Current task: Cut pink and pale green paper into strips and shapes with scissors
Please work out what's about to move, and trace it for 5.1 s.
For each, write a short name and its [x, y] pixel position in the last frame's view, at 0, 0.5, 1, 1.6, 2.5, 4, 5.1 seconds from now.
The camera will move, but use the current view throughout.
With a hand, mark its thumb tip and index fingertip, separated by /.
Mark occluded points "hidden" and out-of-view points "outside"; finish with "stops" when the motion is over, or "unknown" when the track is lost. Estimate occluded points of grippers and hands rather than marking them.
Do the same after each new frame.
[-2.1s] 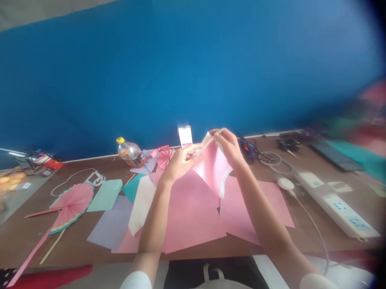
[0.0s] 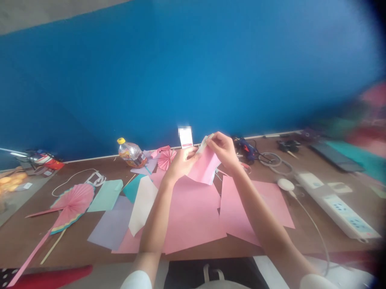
pink paper sheet with pale green edge strips: [204, 165] [205, 167] [206, 166] [200, 166] [204, 168] [207, 167] [183, 170]
left hand: [204, 154]/[205, 149] [203, 154]/[203, 154] [205, 156]/[206, 152] [203, 153]/[199, 142] [201, 151]/[202, 144] [205, 151]/[203, 146] [177, 149]/[176, 151]
right hand: [208, 140]/[211, 145] [208, 140]/[210, 143] [208, 139]/[210, 140] [206, 143]/[206, 144] [204, 144]/[204, 145] [206, 143]/[209, 141] [211, 165]/[210, 162]

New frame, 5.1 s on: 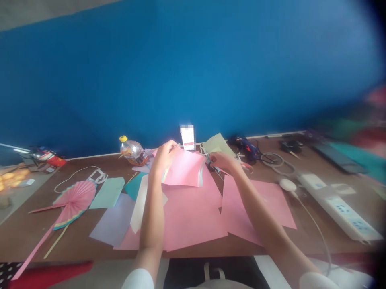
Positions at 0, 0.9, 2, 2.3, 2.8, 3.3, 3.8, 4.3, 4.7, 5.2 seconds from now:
pink paper sheet with pale green edge strips: [185, 169] [182, 170] [186, 167] [187, 166] [189, 166] [192, 161] stops
black-handled scissors: [212, 165] [214, 158] [230, 145] [225, 143] [217, 145] [214, 150] stops
left hand: [179, 148]/[179, 150] [180, 147]/[176, 151] [184, 146]/[181, 152] [184, 146]/[181, 153] [188, 145]/[187, 152] [188, 144]/[187, 151] [190, 144]/[189, 151] [191, 144]/[190, 152] [192, 145]/[193, 151] [192, 145]/[193, 151]
right hand: [213, 165]/[212, 161] [220, 159]/[216, 156] [228, 154]/[230, 148] [227, 151]/[226, 144] [222, 153]/[218, 147] [217, 155]/[212, 151] stops

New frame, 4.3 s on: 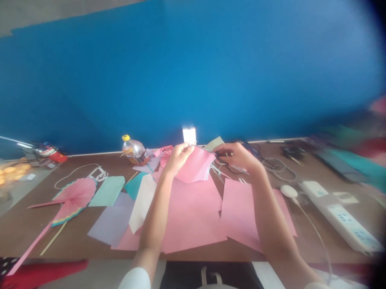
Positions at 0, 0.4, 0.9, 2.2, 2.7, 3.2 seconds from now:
pink paper sheet with pale green edge strips: [195, 165] [195, 166] [195, 165] [195, 166] [189, 178] [190, 187]
black-handled scissors: [216, 153] [216, 153] [217, 153] [218, 145] [221, 154] [225, 157]
left hand: [194, 146]/[193, 153] [195, 147]/[196, 153] [196, 146]/[196, 153] [197, 148]/[199, 151] [192, 146]/[192, 148] [198, 154]/[198, 156]
right hand: [220, 157]/[214, 154] [219, 158]/[213, 154] [220, 157]/[213, 154] [220, 152]/[218, 147] [223, 159]/[222, 152] [229, 158]/[226, 157]

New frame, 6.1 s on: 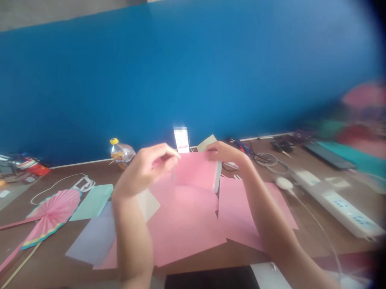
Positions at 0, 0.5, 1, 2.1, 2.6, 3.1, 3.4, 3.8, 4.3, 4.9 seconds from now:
pink paper sheet with pale green edge strips: [197, 171] [198, 169] [196, 166] [211, 182] [202, 183] [205, 185] [203, 180] stops
right hand: [210, 158]/[210, 159] [211, 157]/[207, 156] [212, 158]/[200, 153] [208, 154]/[205, 154] [199, 156]/[196, 157] [204, 156]/[200, 155] [199, 157]/[195, 155] [199, 159]/[194, 154] [196, 159]/[193, 153] [198, 157]/[196, 151]

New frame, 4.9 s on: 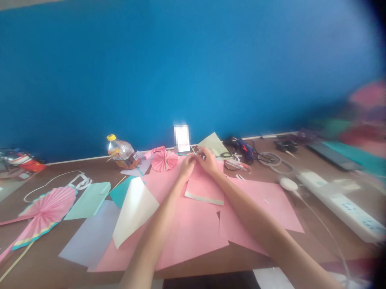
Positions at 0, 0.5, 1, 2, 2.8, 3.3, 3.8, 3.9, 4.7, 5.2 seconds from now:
pink paper sheet with pale green edge strips: [204, 181] [205, 182] [204, 180] [206, 180] [210, 171] [211, 172] [211, 173] [211, 173] [209, 183] [214, 176]
left hand: [195, 161]/[198, 159] [196, 161]/[198, 159] [195, 161]/[197, 157] [191, 155]/[191, 161] [190, 155]/[191, 158] unknown
right hand: [199, 156]/[197, 149] [200, 156]/[197, 150] [204, 151]/[202, 146] [203, 151]/[204, 144] [221, 142]/[226, 134] unknown

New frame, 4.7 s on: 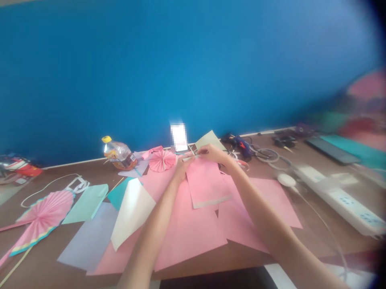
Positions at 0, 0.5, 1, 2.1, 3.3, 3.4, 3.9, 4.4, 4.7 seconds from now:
pink paper sheet with pale green edge strips: [207, 181] [212, 175] [215, 177] [215, 181] [213, 176] [214, 177] [210, 191] [199, 197] [200, 198]
left hand: [195, 158]/[194, 156] [194, 158]/[195, 157] [197, 159]/[197, 156] [196, 158]/[197, 162] [193, 156]/[194, 159] [192, 156]/[193, 159] [181, 152]/[183, 157] [191, 159]/[192, 159] [200, 164]/[200, 164]
right hand: [202, 156]/[197, 156] [210, 150]/[205, 144] [210, 152]/[203, 148] [208, 149]/[206, 143] [216, 148]/[212, 144] [215, 149]/[211, 144] [209, 161]/[206, 157] [206, 170]/[205, 167] [208, 163]/[207, 163]

